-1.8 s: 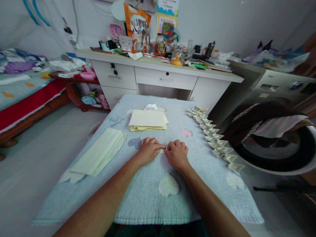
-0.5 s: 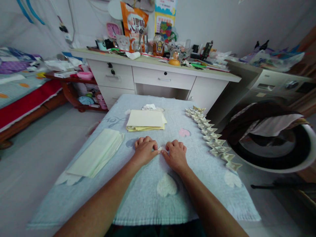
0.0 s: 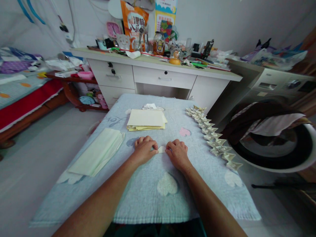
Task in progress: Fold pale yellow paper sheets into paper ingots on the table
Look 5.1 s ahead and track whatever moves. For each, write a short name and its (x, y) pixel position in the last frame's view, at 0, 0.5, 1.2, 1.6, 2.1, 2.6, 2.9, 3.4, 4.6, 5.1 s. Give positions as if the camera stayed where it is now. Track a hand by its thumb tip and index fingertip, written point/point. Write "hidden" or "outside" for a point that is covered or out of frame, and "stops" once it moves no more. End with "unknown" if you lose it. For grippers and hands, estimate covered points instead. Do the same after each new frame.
left hand: (157, 151)/(157, 150) (157, 152)/(158, 149) (163, 152)/(162, 151) (164, 150)/(163, 151) (164, 150)/(162, 149) (163, 150)/(162, 150) (163, 151)/(162, 150) (163, 151)/(163, 150) (164, 150)/(163, 152) (161, 148)/(161, 150)
right hand: (166, 150)/(167, 149) (168, 148)/(167, 149) (166, 151)/(166, 150) (165, 150)/(165, 154) (166, 150)/(167, 150) (165, 151)/(164, 151) (165, 151)/(164, 152) (165, 151)/(164, 151) (162, 153)/(161, 153) (168, 151)/(167, 151)

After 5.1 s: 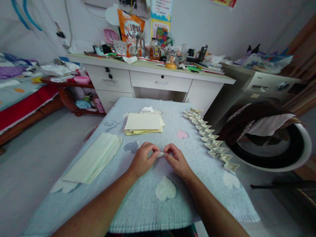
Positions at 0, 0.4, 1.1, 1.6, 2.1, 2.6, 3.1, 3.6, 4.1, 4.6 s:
left hand: (159, 152)/(159, 154) (158, 151)/(158, 153) (158, 151)/(158, 153) (159, 150)/(159, 150) (162, 155)/(164, 151) (161, 153)/(163, 148) (162, 156)/(163, 148) (163, 155)/(162, 147) (161, 153)/(162, 146) (159, 150)/(160, 145)
right hand: (165, 154)/(165, 154) (172, 153)/(173, 151) (171, 154)/(173, 151) (163, 154)/(163, 155) (165, 152)/(163, 153) (166, 151)/(163, 151) (163, 153)/(164, 150) (162, 153)/(163, 150) (165, 153)/(160, 148) (166, 155)/(158, 149)

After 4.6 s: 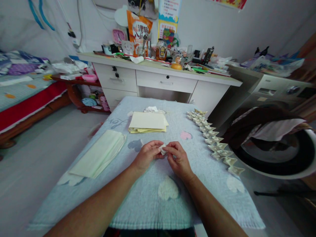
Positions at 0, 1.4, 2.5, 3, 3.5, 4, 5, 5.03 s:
small folded pale yellow paper: (162, 149) (165, 151) (165, 153) (166, 154) (167, 157) (164, 152) (164, 158) (164, 158)
left hand: (163, 149)/(164, 144) (167, 154)/(165, 154) (167, 156)/(162, 161) (167, 155)/(162, 161) (168, 155)/(166, 158) (165, 153)/(163, 148) (162, 160)/(165, 157) (162, 161)/(165, 156)
right hand: (169, 155)/(162, 148) (168, 151)/(169, 154) (168, 151)/(168, 155) (168, 152)/(168, 154) (168, 151)/(168, 156) (167, 152)/(168, 159) (170, 162)/(165, 156) (170, 162)/(165, 156)

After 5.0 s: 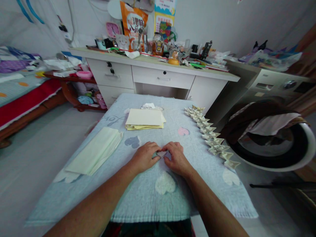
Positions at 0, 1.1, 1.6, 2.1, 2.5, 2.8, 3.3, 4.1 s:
right hand: (167, 158)/(162, 152) (163, 157)/(161, 155) (162, 157)/(160, 155) (162, 153)/(160, 154) (163, 155)/(163, 153) (163, 154)/(163, 154) (170, 150)/(167, 150) (165, 151)/(165, 154)

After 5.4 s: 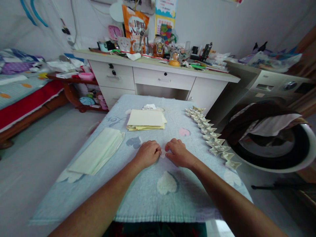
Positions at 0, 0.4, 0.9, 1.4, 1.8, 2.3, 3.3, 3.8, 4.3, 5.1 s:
left hand: (159, 152)/(159, 154) (159, 152)/(159, 154) (153, 151)/(157, 150) (159, 152)/(157, 153) (159, 152)/(157, 153) (159, 153)/(160, 151) (163, 154)/(163, 153) (161, 148)/(161, 148) stops
right hand: (167, 153)/(166, 151) (163, 151)/(162, 151) (163, 151)/(163, 152) (163, 150)/(163, 147) (164, 151)/(164, 147) (164, 153)/(164, 149) (164, 153)/(164, 149) (162, 148)/(164, 152) (162, 145)/(165, 153) (160, 149)/(165, 155)

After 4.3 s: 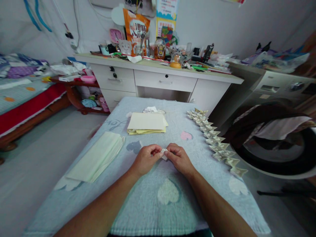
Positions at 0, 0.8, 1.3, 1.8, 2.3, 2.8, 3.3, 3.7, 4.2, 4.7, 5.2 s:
left hand: (164, 153)/(163, 154) (163, 153)/(161, 155) (162, 151)/(160, 153) (162, 151)/(160, 153) (161, 149)/(159, 151) (162, 150)/(161, 150) stops
right hand: (164, 151)/(167, 159) (162, 154)/(167, 161) (159, 157)/(163, 159) (163, 151)/(167, 158) (160, 155)/(163, 157) (160, 155)/(162, 156) (163, 152)/(165, 152) (163, 152)/(166, 152) (170, 154)/(166, 151) (166, 153)/(167, 149) (165, 152)/(166, 150)

